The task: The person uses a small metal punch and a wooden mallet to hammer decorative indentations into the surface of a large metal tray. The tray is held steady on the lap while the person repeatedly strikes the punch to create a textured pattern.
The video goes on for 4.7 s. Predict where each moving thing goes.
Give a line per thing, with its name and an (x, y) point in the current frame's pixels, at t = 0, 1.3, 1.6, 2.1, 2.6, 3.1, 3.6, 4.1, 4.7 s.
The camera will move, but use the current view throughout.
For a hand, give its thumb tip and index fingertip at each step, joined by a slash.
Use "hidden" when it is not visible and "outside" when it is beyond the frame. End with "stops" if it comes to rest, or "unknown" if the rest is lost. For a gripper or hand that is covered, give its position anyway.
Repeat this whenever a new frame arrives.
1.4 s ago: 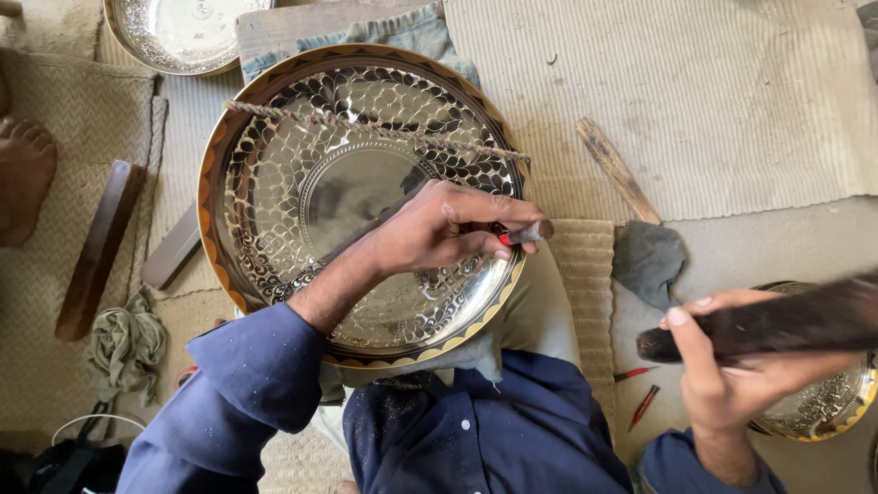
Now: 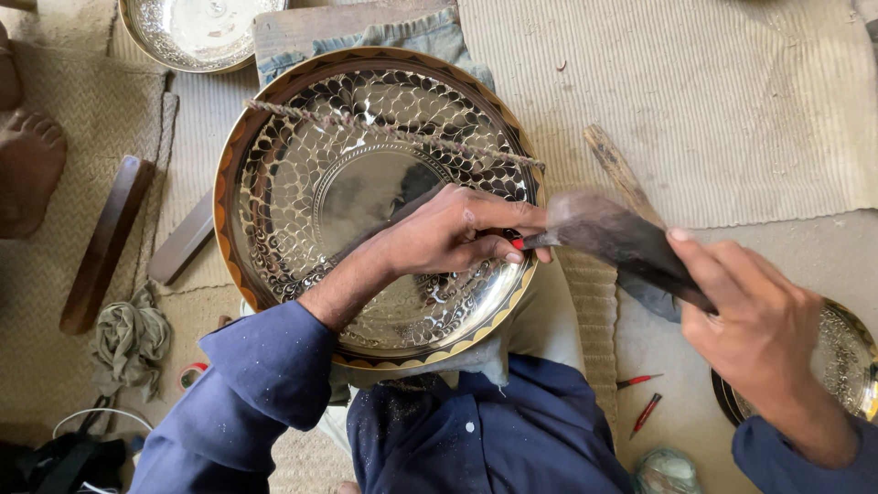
small metal punch with red band: (535, 242) (514, 214) (500, 224) (503, 225) (501, 229) (503, 226) (500, 231) (505, 222) (515, 278)
dark wooden mallet stick: (652, 257) (645, 228) (633, 218) (638, 188) (609, 216) (637, 174) (633, 224) (623, 196) (649, 280)
left hand: (520, 263)/(558, 218) (514, 238)/(529, 197) (500, 248)/(509, 197) (501, 248)/(513, 204) (502, 251)/(508, 210) (500, 250)/(517, 200) (499, 250)/(517, 200) (501, 240)/(514, 194) (498, 287)/(536, 256)
right hand: (677, 286)/(710, 225) (656, 284)/(677, 207) (674, 244)/(684, 193) (635, 252)/(645, 175) (640, 244)/(617, 174) (643, 241)/(653, 163) (660, 239)/(647, 168) (649, 231)/(657, 187) (593, 325)/(640, 292)

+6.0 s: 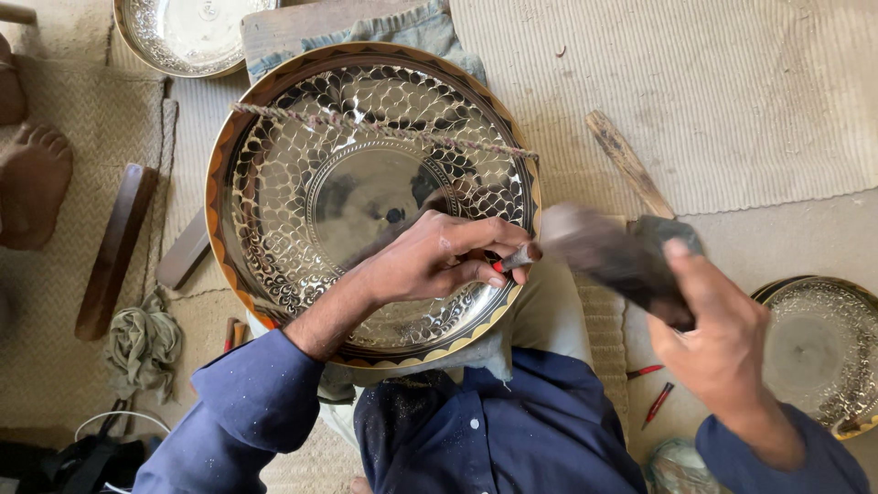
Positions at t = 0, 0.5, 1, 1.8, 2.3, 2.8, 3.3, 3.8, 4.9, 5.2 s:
small metal punch with red band: (513, 261) (514, 261) (510, 267) (499, 240) (502, 255) (494, 239) (495, 239) (495, 242) stops
dark wooden mallet stick: (634, 270) (684, 231) (621, 264) (676, 260) (766, 233) (637, 207) (619, 192) (612, 208) (630, 164) (621, 222)
left hand: (499, 279)/(525, 241) (498, 279)/(525, 247) (497, 279)/(526, 248) (495, 262)/(508, 224) (499, 274)/(512, 236) (495, 262)/(502, 217) stops
right hand: (650, 302)/(659, 248) (648, 291)/(657, 232) (655, 294)/(650, 225) (590, 298)/(615, 276) (642, 276)/(723, 219) (649, 259)/(671, 180) (645, 239)/(645, 161) (651, 232)/(624, 160) (634, 246)/(648, 131) (660, 239)/(601, 179)

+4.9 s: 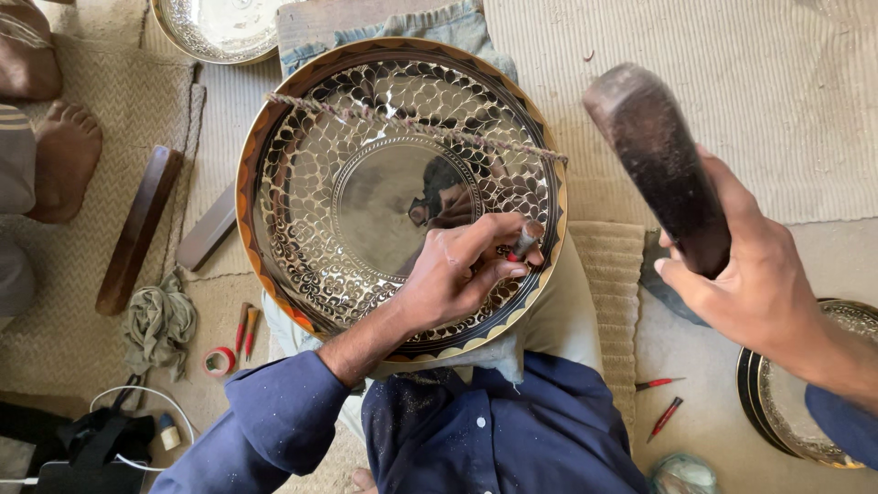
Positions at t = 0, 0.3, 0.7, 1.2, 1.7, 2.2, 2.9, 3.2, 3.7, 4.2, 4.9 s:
small metal punch with red band: (521, 247) (519, 253) (518, 254) (428, 252) (408, 269) (417, 271) stops
dark wooden mallet stick: (668, 178) (650, 236) (649, 241) (685, 251) (619, 227) (567, 242) (532, 211) (579, 218) (533, 201) (581, 225) (549, 219)
left hand: (519, 269)/(525, 232) (519, 269)/(529, 227) (519, 268)/(533, 228) (444, 267)/(426, 229) (434, 286)/(400, 247) (440, 287)/(414, 248) (439, 290)/(419, 249) stops
right hand: (664, 262)/(691, 146) (688, 256)/(633, 190) (692, 261)/(631, 199) (603, 289)/(638, 263) (597, 295)/(628, 227) (596, 278)/(543, 200) (607, 241)/(509, 189) (610, 236)/(516, 174) (612, 237)/(516, 178) (606, 251)/(517, 176) (613, 242)/(510, 192)

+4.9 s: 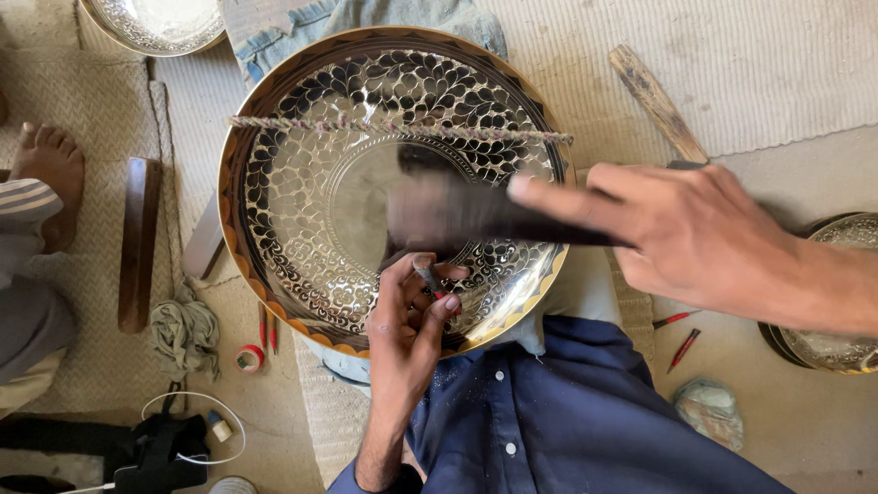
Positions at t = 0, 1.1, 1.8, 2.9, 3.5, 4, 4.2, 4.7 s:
dark wooden mallet stick: (562, 215) (583, 225) (545, 199) (588, 232) (542, 209) (589, 217) (540, 161) (595, 230)
right hand: (636, 229)/(516, 194) (614, 231)/(541, 180) (612, 234)/(544, 173) (626, 236)/(534, 190) (605, 227)/(527, 171) (625, 219)/(544, 171) (597, 232)/(544, 163) (619, 244)/(525, 187)

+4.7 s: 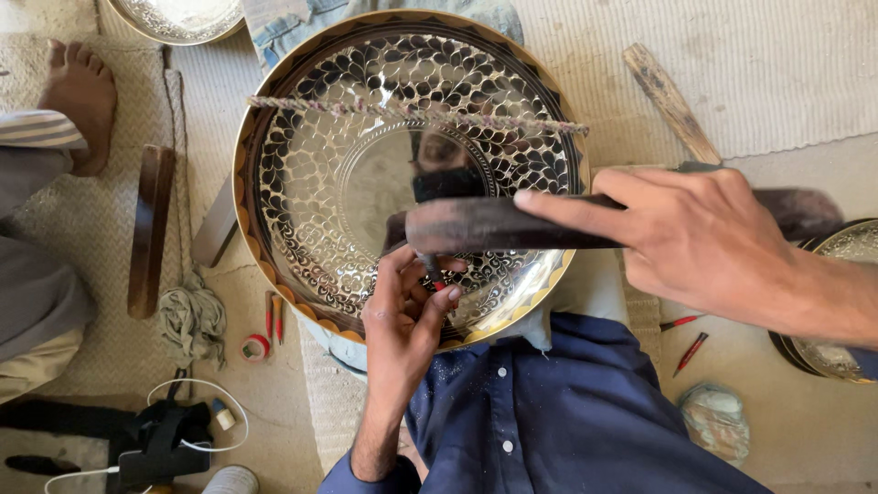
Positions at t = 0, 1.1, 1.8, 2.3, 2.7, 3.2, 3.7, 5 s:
small metal punch with red band: (434, 273) (432, 275) (433, 274) (441, 273) (439, 273) (438, 272) (440, 273) (391, 278)
dark wooden mallet stick: (604, 221) (543, 200) (543, 182) (592, 147) (573, 228) (571, 227) (563, 227) (694, 256)
left hand: (449, 288)/(426, 249) (447, 291)/(429, 252) (448, 291)/(424, 249) (451, 296)/(438, 252) (452, 292)/(437, 250) (451, 293)/(438, 250) (452, 293)/(441, 250) (417, 293)/(390, 255)
right hand: (627, 236)/(535, 176) (631, 236)/(523, 175) (623, 225)/(532, 171) (608, 234)/(605, 122) (630, 244)/(557, 189) (646, 246)/(553, 197) (631, 253)/(550, 184) (602, 289)/(623, 277)

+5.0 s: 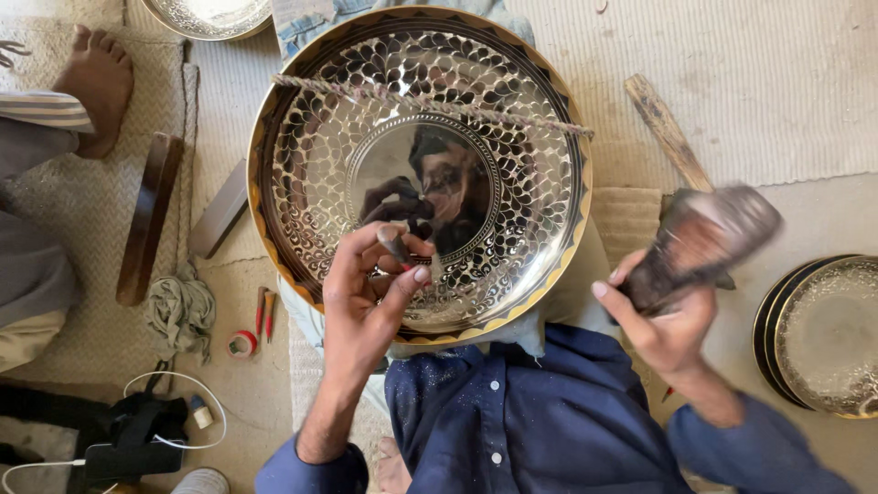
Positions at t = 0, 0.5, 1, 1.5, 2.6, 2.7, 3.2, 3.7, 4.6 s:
small metal punch with red band: (399, 252) (467, 256) (473, 258) (457, 248) (464, 248) (463, 251) (463, 247) (462, 251) (441, 250)
dark wooden mallet stick: (693, 254) (695, 225) (733, 141) (580, 198) (569, 151) (607, 200) (562, 153) (614, 201) (566, 154)
left hand: (422, 270)/(400, 229) (482, 274)/(464, 227) (480, 276)/(475, 231) (476, 266)/(456, 224) (475, 265)/(459, 226) (474, 265)/(460, 228) (471, 264)/(457, 227) (470, 264)/(456, 230) (465, 260)/(431, 227)
right hand: (602, 285)/(623, 273) (621, 293)/(650, 272) (638, 246)/(686, 168) (634, 236)/(602, 158) (635, 219)/(594, 103) (644, 225)/(571, 146) (633, 222)/(588, 110) (651, 213)/(565, 169) (623, 201)/(595, 109)

